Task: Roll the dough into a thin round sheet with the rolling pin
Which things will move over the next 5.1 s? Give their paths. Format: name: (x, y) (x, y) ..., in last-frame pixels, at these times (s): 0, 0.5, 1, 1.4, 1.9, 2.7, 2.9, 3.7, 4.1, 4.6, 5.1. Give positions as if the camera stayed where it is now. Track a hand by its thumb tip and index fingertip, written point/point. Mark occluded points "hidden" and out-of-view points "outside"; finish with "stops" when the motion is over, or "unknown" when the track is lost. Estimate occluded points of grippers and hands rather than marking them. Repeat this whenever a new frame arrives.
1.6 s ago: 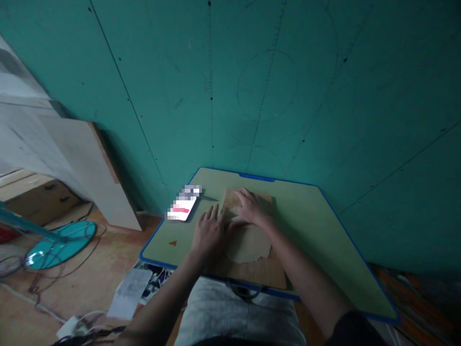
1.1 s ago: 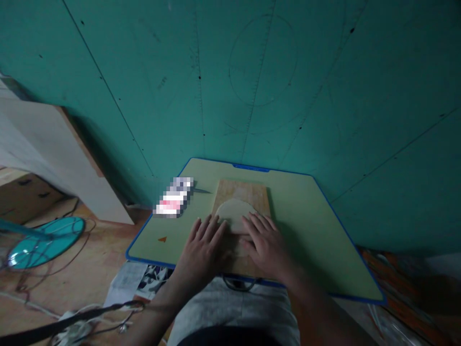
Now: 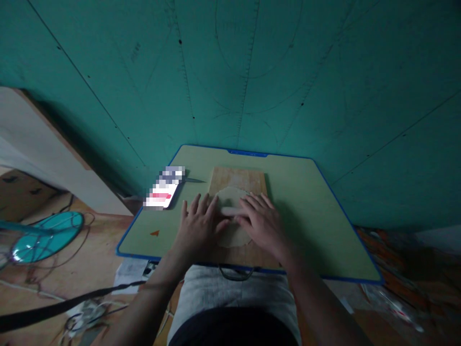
wooden rolling pin: (230, 211) (230, 238) (235, 204) (240, 211) (254, 211) (241, 212) (240, 206) (241, 202) (243, 199) stops
left hand: (225, 219)/(217, 199) (219, 244)/(217, 219) (232, 203)/(226, 197) (226, 214)/(224, 203) (234, 212)/(231, 204) (229, 202)/(219, 195) (225, 192)/(222, 186) (224, 173)/(223, 177) (231, 162)/(229, 167) (230, 166)/(228, 168) (228, 168)/(229, 168)
right hand: (235, 216)/(236, 201) (241, 241)/(240, 217) (241, 203)/(244, 195) (263, 216)/(255, 206) (278, 216)/(272, 211) (257, 199)/(253, 197) (256, 190)/(252, 190) (249, 206)/(250, 201) (256, 202)/(258, 200) (259, 201)/(257, 198) (255, 201)/(256, 196)

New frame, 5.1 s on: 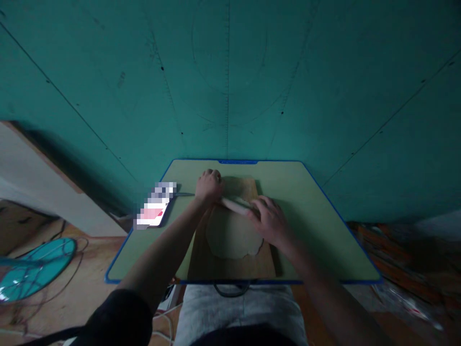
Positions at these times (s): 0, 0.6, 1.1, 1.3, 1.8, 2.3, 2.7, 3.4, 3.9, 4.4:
wooden rolling pin: (236, 208) (244, 202) (237, 208) (237, 203) (238, 194) (238, 205) (236, 225) (230, 233) (231, 256) (232, 231)
left hand: (220, 179)/(220, 178) (226, 171)/(226, 172) (222, 196)/(223, 190) (223, 189)/(222, 185) (224, 176)/(219, 173) (225, 195)/(221, 190) (220, 238)/(219, 225) (218, 215)/(219, 209) (219, 250)/(221, 228) (223, 209)/(217, 200)
right hand: (248, 210)/(249, 204) (263, 193)/(261, 194) (251, 201)/(253, 199) (252, 192)/(254, 190) (253, 177)/(254, 177) (255, 197)/(253, 188) (263, 237)/(252, 217) (241, 209)/(239, 202) (244, 243)/(240, 223) (242, 206)/(240, 197)

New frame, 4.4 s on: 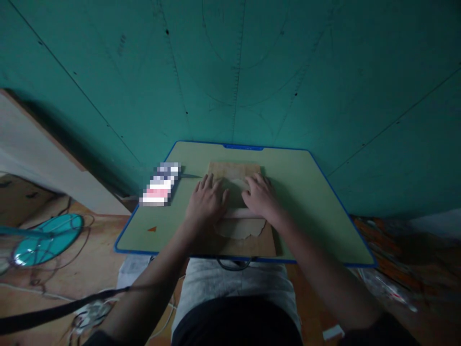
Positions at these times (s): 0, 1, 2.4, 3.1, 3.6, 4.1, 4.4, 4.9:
wooden rolling pin: (235, 213) (232, 226) (221, 231) (214, 230) (218, 229) (217, 228) (205, 232) (232, 226)
left hand: (227, 192)/(221, 183) (223, 214)/(222, 197) (225, 273)/(236, 250) (207, 277)/(225, 268) (221, 276)/(238, 270) (213, 270)/(230, 259) (196, 273)/(208, 252) (197, 259)/(224, 232)
right hand: (246, 191)/(244, 181) (242, 211)/(239, 191) (208, 197)/(199, 190) (196, 200)/(187, 187) (207, 198)/(198, 189) (199, 199)/(192, 188) (182, 196)/(179, 190) (245, 211)/(239, 203)

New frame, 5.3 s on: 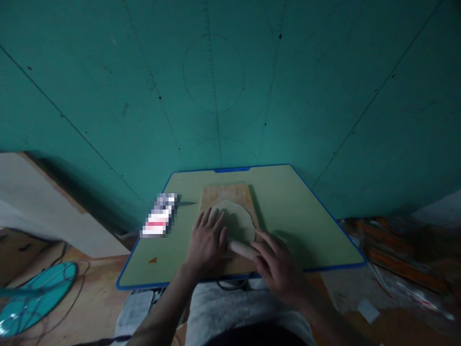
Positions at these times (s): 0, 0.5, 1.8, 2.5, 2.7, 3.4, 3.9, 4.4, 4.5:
wooden rolling pin: (240, 249) (254, 230) (251, 218) (241, 217) (243, 210) (240, 221) (236, 207) (236, 197) (237, 197)
left hand: (224, 229)/(225, 216) (251, 189)/(248, 191) (246, 191)/(243, 195) (242, 195)/(241, 199) (243, 184)/(242, 188) (232, 207)/(231, 206) (233, 192)/(229, 192) (232, 178)/(229, 178) (234, 181)/(230, 177)
right hand: (257, 255)/(250, 246) (273, 232)/(265, 224) (266, 204)/(264, 205) (249, 206)/(252, 197) (253, 194)/(256, 193) (249, 216)/(249, 211) (245, 197)/(247, 191) (247, 182)/(248, 179) (246, 182)/(245, 178)

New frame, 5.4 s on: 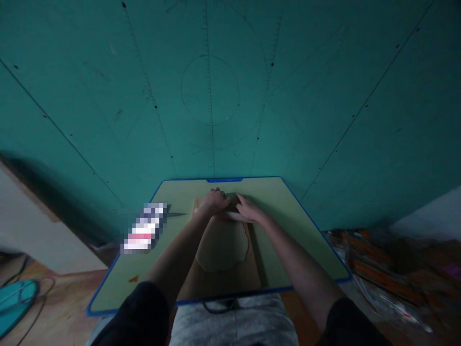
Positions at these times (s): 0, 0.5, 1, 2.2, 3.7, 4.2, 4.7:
wooden rolling pin: (228, 215) (228, 235) (242, 254) (245, 258) (235, 231) (240, 221) (232, 230)
left hand: (228, 202)/(225, 197) (224, 219)/(219, 209) (233, 243)/(232, 234) (239, 268)/(233, 240) (227, 211)/(225, 206) (232, 191)/(230, 192) (221, 204)/(222, 204)
right hand: (237, 204)/(236, 195) (235, 226)/(237, 212) (259, 256)/(254, 248) (257, 257)/(255, 239) (245, 223)/(249, 216) (257, 201)/(258, 205) (246, 240)/(249, 242)

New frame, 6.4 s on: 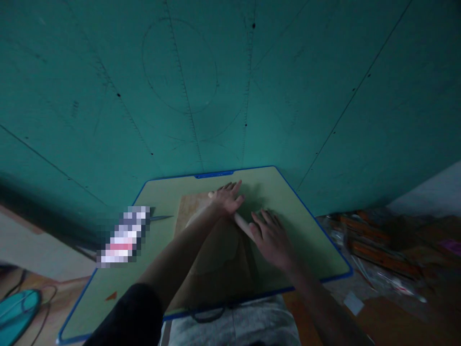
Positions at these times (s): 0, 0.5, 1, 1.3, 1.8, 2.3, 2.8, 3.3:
wooden rolling pin: (240, 221) (219, 232) (216, 238) (234, 235) (206, 246) (235, 236) (209, 244) (238, 239)
left hand: (243, 195)/(241, 181) (211, 215)/(215, 203) (221, 206)/(224, 202) (246, 198)/(241, 193) (207, 210)/(212, 201) (248, 201)/(246, 197) (206, 213)/(213, 205) (255, 211)/(253, 203)
right hand: (251, 225)/(250, 214) (215, 263)/(218, 233) (216, 276)/(209, 246) (237, 266)/(228, 240) (173, 305)/(173, 284) (239, 268)/(226, 247) (172, 310)/(176, 273) (238, 278)/(228, 251)

